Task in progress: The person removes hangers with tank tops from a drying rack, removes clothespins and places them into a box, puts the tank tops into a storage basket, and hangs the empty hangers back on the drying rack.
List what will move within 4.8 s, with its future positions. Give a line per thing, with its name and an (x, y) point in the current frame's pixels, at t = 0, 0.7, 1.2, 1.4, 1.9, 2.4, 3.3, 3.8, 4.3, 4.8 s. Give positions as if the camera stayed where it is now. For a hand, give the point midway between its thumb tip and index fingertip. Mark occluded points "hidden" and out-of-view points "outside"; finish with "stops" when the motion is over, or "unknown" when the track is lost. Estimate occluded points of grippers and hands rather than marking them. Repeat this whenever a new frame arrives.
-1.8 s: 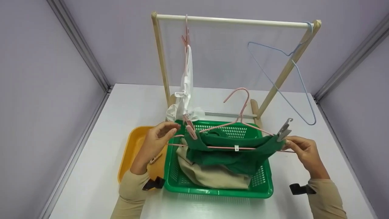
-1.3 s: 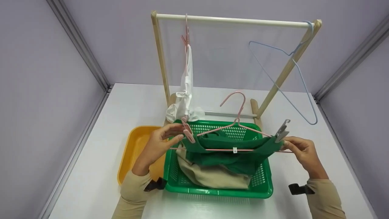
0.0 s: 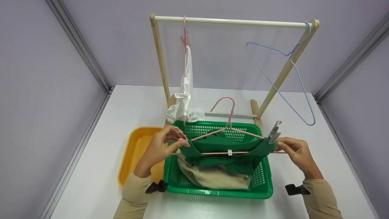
large pink clothespin: (182, 137) (183, 139) (183, 139) (183, 139) (175, 133) (165, 130) (156, 131) (151, 135) (149, 144) (150, 149)
left hand: (185, 138) (184, 138) (184, 137) (184, 137) (175, 132) (169, 129) (163, 131) (159, 135) (154, 145) (153, 147)

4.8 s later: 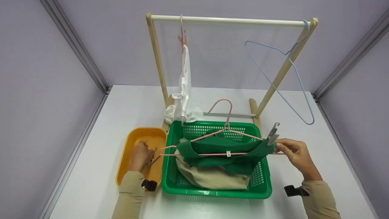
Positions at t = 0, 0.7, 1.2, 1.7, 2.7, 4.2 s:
pink wire hanger: (227, 129) (226, 129) (226, 128) (225, 127) (221, 128) (218, 127)
green tank top: (224, 161) (225, 161) (224, 161) (223, 160) (206, 146) (210, 144)
left hand: (151, 148) (149, 147) (152, 135) (168, 132) (243, 150) (263, 133)

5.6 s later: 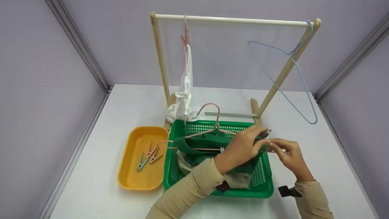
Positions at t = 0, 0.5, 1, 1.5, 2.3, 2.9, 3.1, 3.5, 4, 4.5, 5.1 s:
pink wire hanger: (216, 129) (217, 130) (217, 130) (217, 128) (220, 126) (220, 127) (221, 126) (222, 126) (224, 123) (227, 121) (228, 120)
green tank top: (208, 144) (209, 144) (209, 144) (210, 143) (210, 142) (208, 143) (240, 162) (226, 158) stops
large gray clothespin: (265, 134) (266, 137) (266, 138) (265, 134) (258, 141) (245, 146) (232, 148) (207, 145) (198, 143) (180, 142) (165, 139)
left hand: (268, 135) (269, 139) (268, 139) (267, 137) (261, 143) (248, 148) (235, 149) (211, 147) (202, 144) (183, 143) (170, 141)

